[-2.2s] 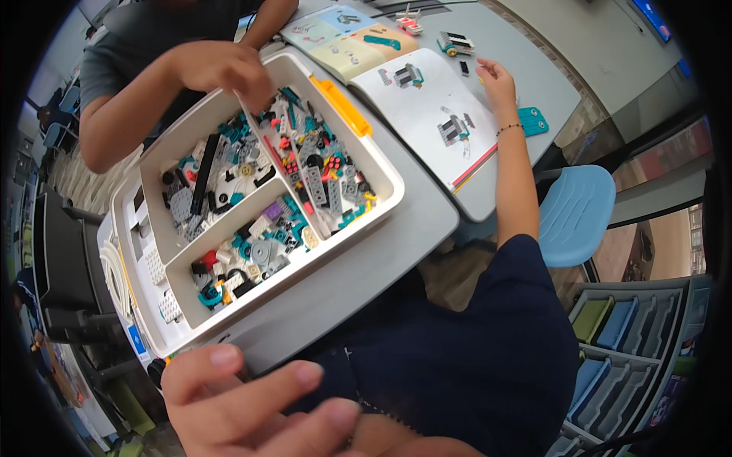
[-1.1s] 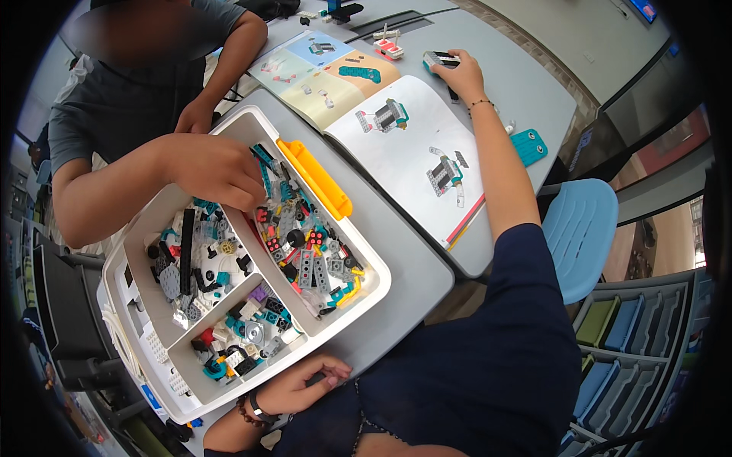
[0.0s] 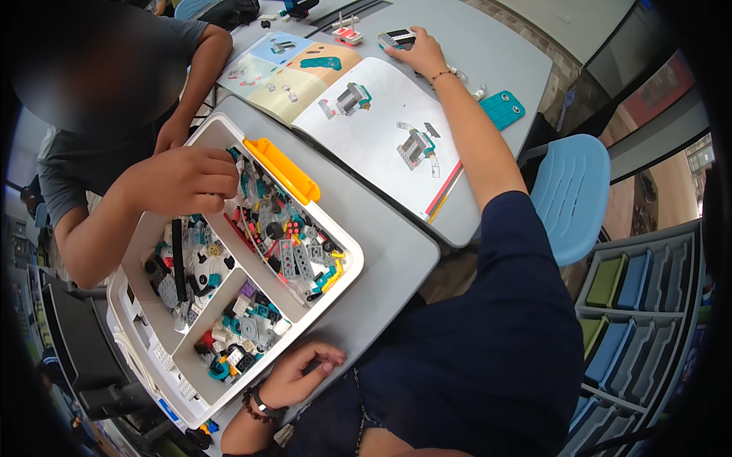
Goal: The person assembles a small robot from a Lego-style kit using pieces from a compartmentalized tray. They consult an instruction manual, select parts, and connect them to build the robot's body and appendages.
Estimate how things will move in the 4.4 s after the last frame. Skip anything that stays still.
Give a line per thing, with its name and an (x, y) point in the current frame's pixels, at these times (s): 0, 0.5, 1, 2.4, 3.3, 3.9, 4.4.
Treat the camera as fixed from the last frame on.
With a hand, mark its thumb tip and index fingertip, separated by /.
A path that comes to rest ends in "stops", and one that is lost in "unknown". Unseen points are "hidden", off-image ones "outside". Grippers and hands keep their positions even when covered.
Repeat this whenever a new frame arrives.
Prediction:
Lego robot body with gears: (397, 40) (411, 21) (428, 241) (392, 311) (399, 308) (402, 324) (405, 332)
left hand: (330, 367)/(339, 357) (340, 365)/(345, 348) (408, 317)/(377, 247) (380, 292)/(400, 255) (401, 319)/(394, 261) (412, 331)/(405, 275) (408, 340)/(399, 288)
right hand: (387, 53)/(413, 29) (410, 43)/(436, 0) (443, 262)/(458, 213) (452, 98)/(454, 95) (460, 85)/(459, 78) (433, 64)/(438, 63) (336, 151)/(324, 131)

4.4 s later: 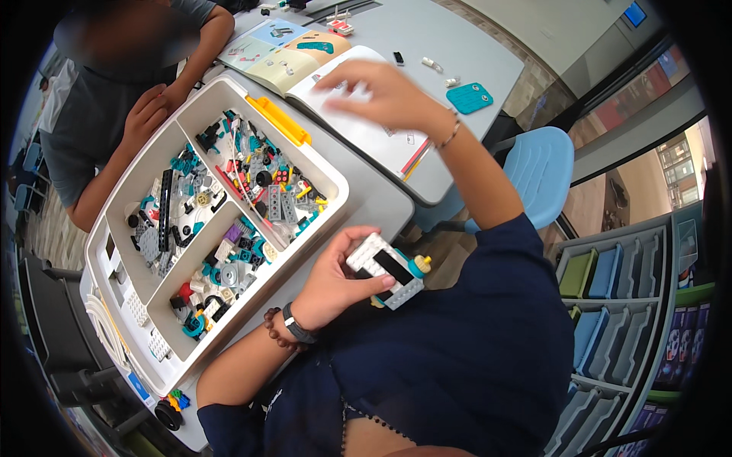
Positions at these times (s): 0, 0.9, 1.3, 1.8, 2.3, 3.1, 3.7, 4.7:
Lego robot body with gears: (387, 272) (391, 228) (383, 224) (383, 223) (387, 225) (393, 225) stops
white and clear Lego arm: (452, 82) (456, 97) (453, 214) (440, 221) (442, 224) (439, 225) stops
left hand: (389, 281)/(379, 232) (388, 234)/(391, 218) (384, 220)/(390, 208) (384, 222)/(388, 208) (388, 230)/(383, 211) (396, 239)/(385, 208) stops
right hand: (331, 106)/(322, 90) (455, 101)/(459, 92) (443, 216)/(446, 199) (431, 225)/(435, 209) (433, 225)/(440, 212) (434, 234)/(438, 216) (438, 235)/(443, 216) (440, 240)/(445, 220)

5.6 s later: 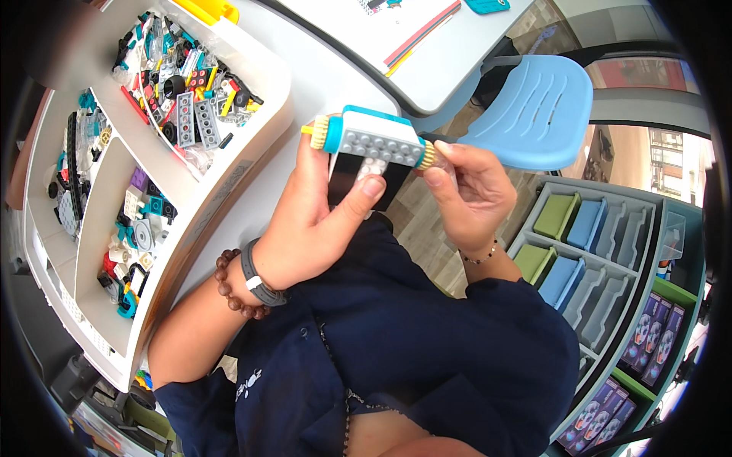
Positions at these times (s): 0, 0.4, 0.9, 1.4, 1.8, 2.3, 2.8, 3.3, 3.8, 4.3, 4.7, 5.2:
Lego robot body with gears: (373, 153) (363, 151) (384, 145) (371, 155) (356, 200) (315, 303) (283, 316) (262, 294) outside outside outside outside
white and clear Lego arm: (444, 163) (440, 163) (442, 171) (409, 209) hidden hidden hidden hidden (430, 49) (451, 2) outside outside
white and clear Lego arm: hidden hidden outside outside outside (442, 9) (374, 21) (314, 17) outside outside outside outside
left hand: (380, 184)/(358, 124) (363, 159)/(358, 118) (380, 140)/(377, 108) (379, 169)/(377, 116) (383, 234)/(349, 124) (345, 325)/(236, 205) (335, 328)/(187, 223) (330, 289)/(162, 200) (279, 4)/outside (357, 275)/(353, 191) (294, 296)/(288, 233) (273, 291)/(269, 235)
right hand: (426, 173)/(439, 146) (420, 169)/(439, 133) outside outside outside (368, 121)/outside (337, 173)/(381, 45) (361, 126)/(397, 65) outside outside outside outside

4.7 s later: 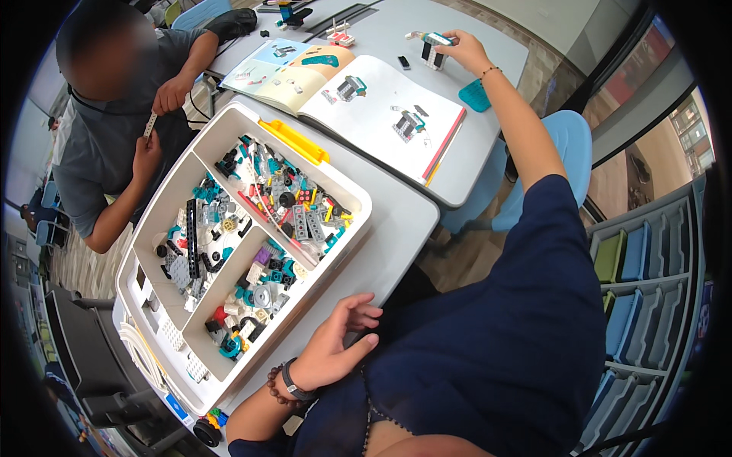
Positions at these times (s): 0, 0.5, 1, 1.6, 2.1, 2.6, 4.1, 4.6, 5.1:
white and clear Lego arm: (457, 88) (459, 61) stops
small black Lego tile: (404, 62) (404, 62) (404, 62) (404, 62) (402, 59) (468, 32) (445, 39) (446, 41) hidden
left hand: (375, 339)/(371, 296) (359, 338)/(357, 300) (354, 336)/(352, 302) (351, 336)/(352, 303) (352, 335)/(352, 302) (351, 337)/(353, 304) (351, 337)/(353, 304) (352, 336)/(354, 304) (355, 333)/(357, 302)
right hand: (435, 50)/(444, 37) (462, 51)/(469, 39) (488, 92)/(484, 83) (458, 106)/(458, 98) (402, 60)/(410, 59) (460, 28)/(453, 36) (444, 39)/(451, 37) (441, 40)/(449, 38) (450, 98)/(436, 85)

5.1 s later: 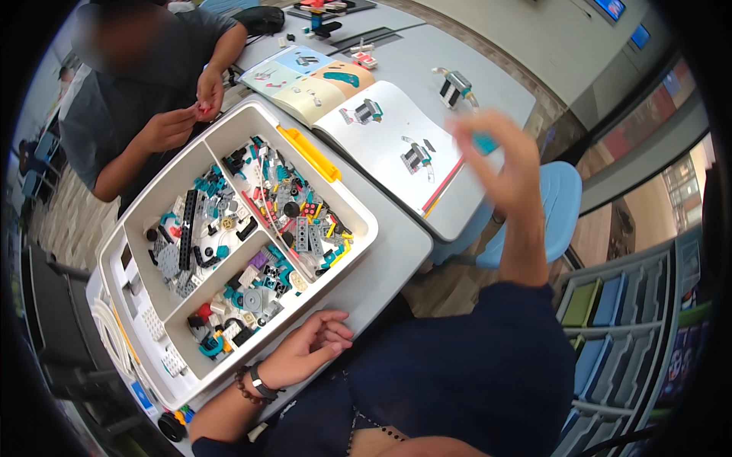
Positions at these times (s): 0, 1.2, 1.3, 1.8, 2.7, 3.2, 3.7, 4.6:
left hand: (341, 348)/(346, 319) (334, 359)/(341, 331) (334, 360)/(339, 332) (337, 367)/(343, 339) (397, 172)/(398, 165) (399, 188)/(399, 188) (414, 185)/(402, 187) (295, 48)/(294, 60)
right hand: (475, 146)/(465, 132) (450, 156)/(472, 148) (448, 157)/(473, 149) (444, 159)/(453, 160) (455, 131)/(445, 133) (458, 158)/(451, 165) (461, 158)/(456, 169) (467, 156)/(462, 169)

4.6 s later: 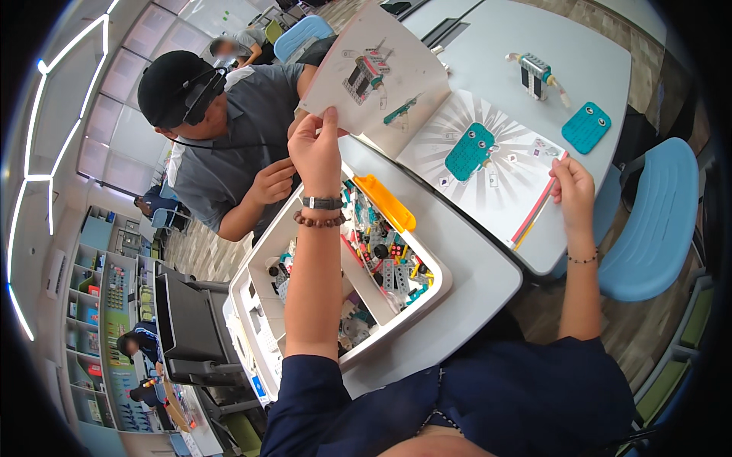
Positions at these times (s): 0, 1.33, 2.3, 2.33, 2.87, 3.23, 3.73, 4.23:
instruction manual: (423, 128) (427, 129) (456, 147) (457, 147) (458, 135) (443, 127) (448, 128) (450, 128)
red and white Lego head with antennas: (432, 69) (432, 69) (432, 69) (432, 69) (444, 37) (454, 10) (548, 36) (544, 49)
left hand: (331, 108)/(339, 116) (344, 114)/(352, 120) (430, 151)/(426, 157) (423, 148)/(419, 156) (374, 129)/(378, 133) (361, 125)/(366, 126) (359, 124)/(364, 126) (366, 124)/(372, 125)
right hand: (557, 160)/(554, 177) (559, 159)/(557, 174) (449, 50)/(458, 48) (444, 55)/(453, 54) (438, 61)/(445, 54) (458, 0)/(460, 4) (542, 29)/(544, 29) (540, 40)/(545, 37)

